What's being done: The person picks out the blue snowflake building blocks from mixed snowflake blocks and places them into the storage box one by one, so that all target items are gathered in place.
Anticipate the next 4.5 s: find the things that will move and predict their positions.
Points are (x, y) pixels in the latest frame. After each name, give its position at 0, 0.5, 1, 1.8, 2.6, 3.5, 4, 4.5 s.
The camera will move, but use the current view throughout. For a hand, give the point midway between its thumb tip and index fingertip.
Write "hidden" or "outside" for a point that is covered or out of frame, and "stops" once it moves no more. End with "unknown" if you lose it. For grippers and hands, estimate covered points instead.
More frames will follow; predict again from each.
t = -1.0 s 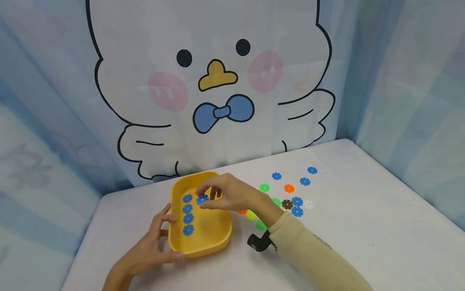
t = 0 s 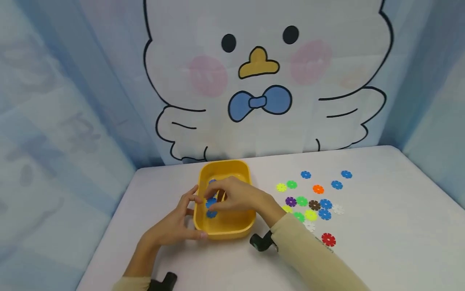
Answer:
blue snowflake block: (211, 203) (207, 209) (208, 217) (209, 221) stops
right hand: (208, 205) (204, 210) (208, 219) (208, 224) (213, 214) (234, 201) (256, 199) (279, 193)

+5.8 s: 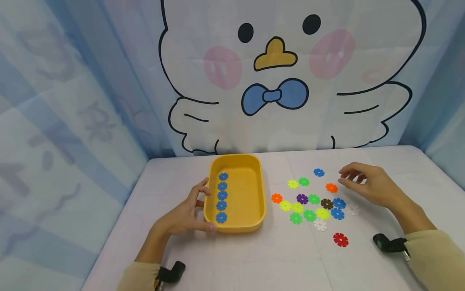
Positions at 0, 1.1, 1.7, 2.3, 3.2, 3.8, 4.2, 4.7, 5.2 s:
blue snowflake block: hidden (363, 174) (362, 174) (366, 177) (370, 184) (371, 186) (374, 189) stops
right hand: (340, 178) (354, 174) (355, 175) (360, 178) (366, 182) (365, 184) (365, 188) stops

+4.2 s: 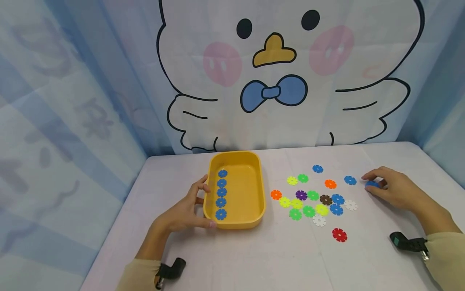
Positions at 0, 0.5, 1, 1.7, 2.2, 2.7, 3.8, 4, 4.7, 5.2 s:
blue snowflake block: (373, 185) (373, 188) (371, 186) (354, 178) (332, 176) (310, 169) (270, 161) (266, 161) (248, 161) (238, 158)
right hand: (364, 184) (363, 189) (363, 187) (347, 180) (326, 179) (305, 172) (267, 164) (262, 164) (244, 163) (235, 160)

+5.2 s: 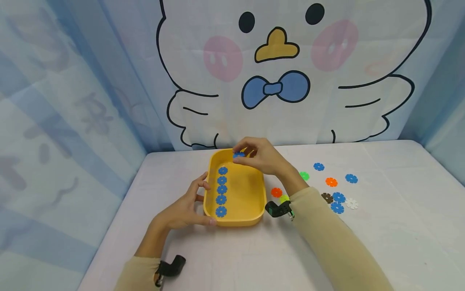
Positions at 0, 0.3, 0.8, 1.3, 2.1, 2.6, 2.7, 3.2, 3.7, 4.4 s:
blue snowflake block: (239, 155) (237, 152) (231, 158) (231, 161) (234, 166) (233, 167) stops
right hand: (235, 157) (234, 153) (228, 158) (227, 162) (230, 169) (230, 169) (230, 169) (232, 165) (239, 166) (263, 172)

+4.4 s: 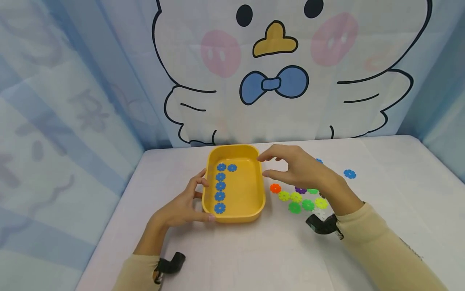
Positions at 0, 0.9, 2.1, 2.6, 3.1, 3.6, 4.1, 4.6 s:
blue snowflake block: (349, 174) (349, 174) (349, 174) (349, 174) (349, 174) (350, 175) (351, 175) (340, 166)
right hand: (262, 169) (313, 175) (345, 169) (347, 170) (347, 172) (348, 173) (348, 173) (341, 166)

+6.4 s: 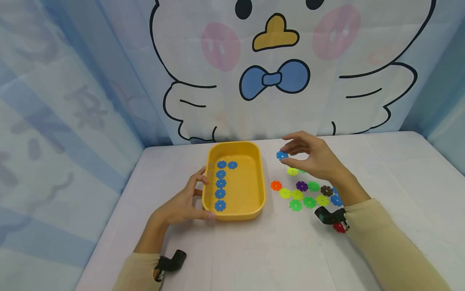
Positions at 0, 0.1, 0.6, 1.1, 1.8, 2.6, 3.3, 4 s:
blue snowflake block: (282, 155) (278, 155) (260, 156) (246, 157) (230, 154) (225, 165) (229, 170) (230, 171)
right hand: (284, 151) (280, 151) (261, 152) (246, 153) (229, 150) (227, 162) (227, 168) (228, 170)

